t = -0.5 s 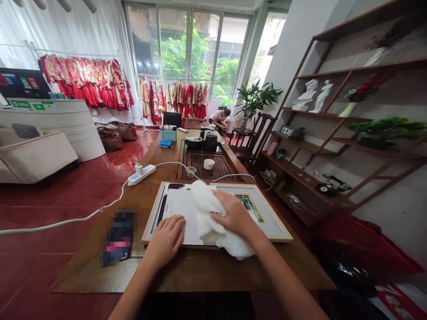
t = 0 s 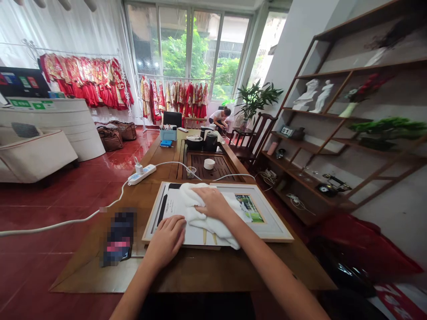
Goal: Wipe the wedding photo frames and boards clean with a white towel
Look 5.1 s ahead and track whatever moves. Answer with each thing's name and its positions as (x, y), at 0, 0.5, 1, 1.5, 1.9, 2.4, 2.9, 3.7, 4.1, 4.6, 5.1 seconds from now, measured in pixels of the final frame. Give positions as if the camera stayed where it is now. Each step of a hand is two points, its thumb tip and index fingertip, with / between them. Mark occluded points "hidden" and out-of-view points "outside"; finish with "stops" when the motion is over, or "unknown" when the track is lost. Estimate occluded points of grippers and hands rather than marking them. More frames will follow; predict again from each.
white towel: (210, 216) (216, 230) (237, 222) (223, 231) (244, 222) (240, 239) (238, 216) (243, 234) (236, 218) (242, 237) (219, 240)
left hand: (183, 232)/(189, 225) (183, 231)/(188, 223) (186, 222)/(185, 225) (186, 213)/(191, 207) stops
right hand: (196, 208)/(191, 191) (203, 233)/(192, 211) (224, 209)/(220, 194) (209, 237)/(197, 217) (228, 209)/(223, 195) (220, 235)/(213, 217) (222, 202)/(221, 190) (224, 219)/(221, 205) (219, 204)/(219, 192) (224, 223)/(219, 207) (202, 235)/(196, 218)

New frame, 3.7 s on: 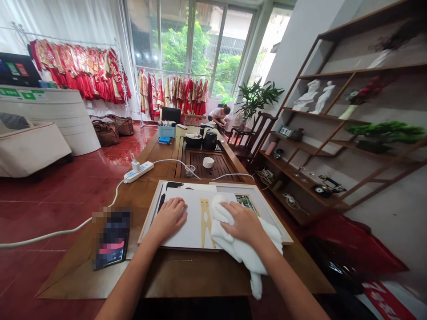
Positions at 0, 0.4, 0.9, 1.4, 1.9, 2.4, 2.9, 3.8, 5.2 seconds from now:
white towel: (244, 238) (237, 220) (244, 242) (220, 245) (252, 240) (222, 243) (226, 216) (232, 217) (225, 244)
right hand: (225, 222)/(221, 207) (220, 205)/(220, 193) (226, 226)/(221, 210) (202, 238)/(196, 221) (233, 220)/(230, 205) (199, 238)/(194, 220) (212, 197)/(212, 186) (218, 200)/(217, 188) (209, 242)/(200, 222)

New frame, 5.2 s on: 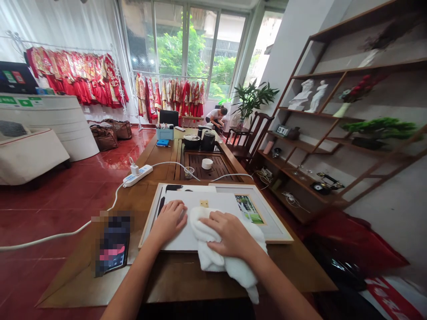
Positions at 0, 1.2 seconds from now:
white towel: (225, 245) (251, 244)
right hand: (210, 244)/(200, 224) (233, 224)/(229, 209)

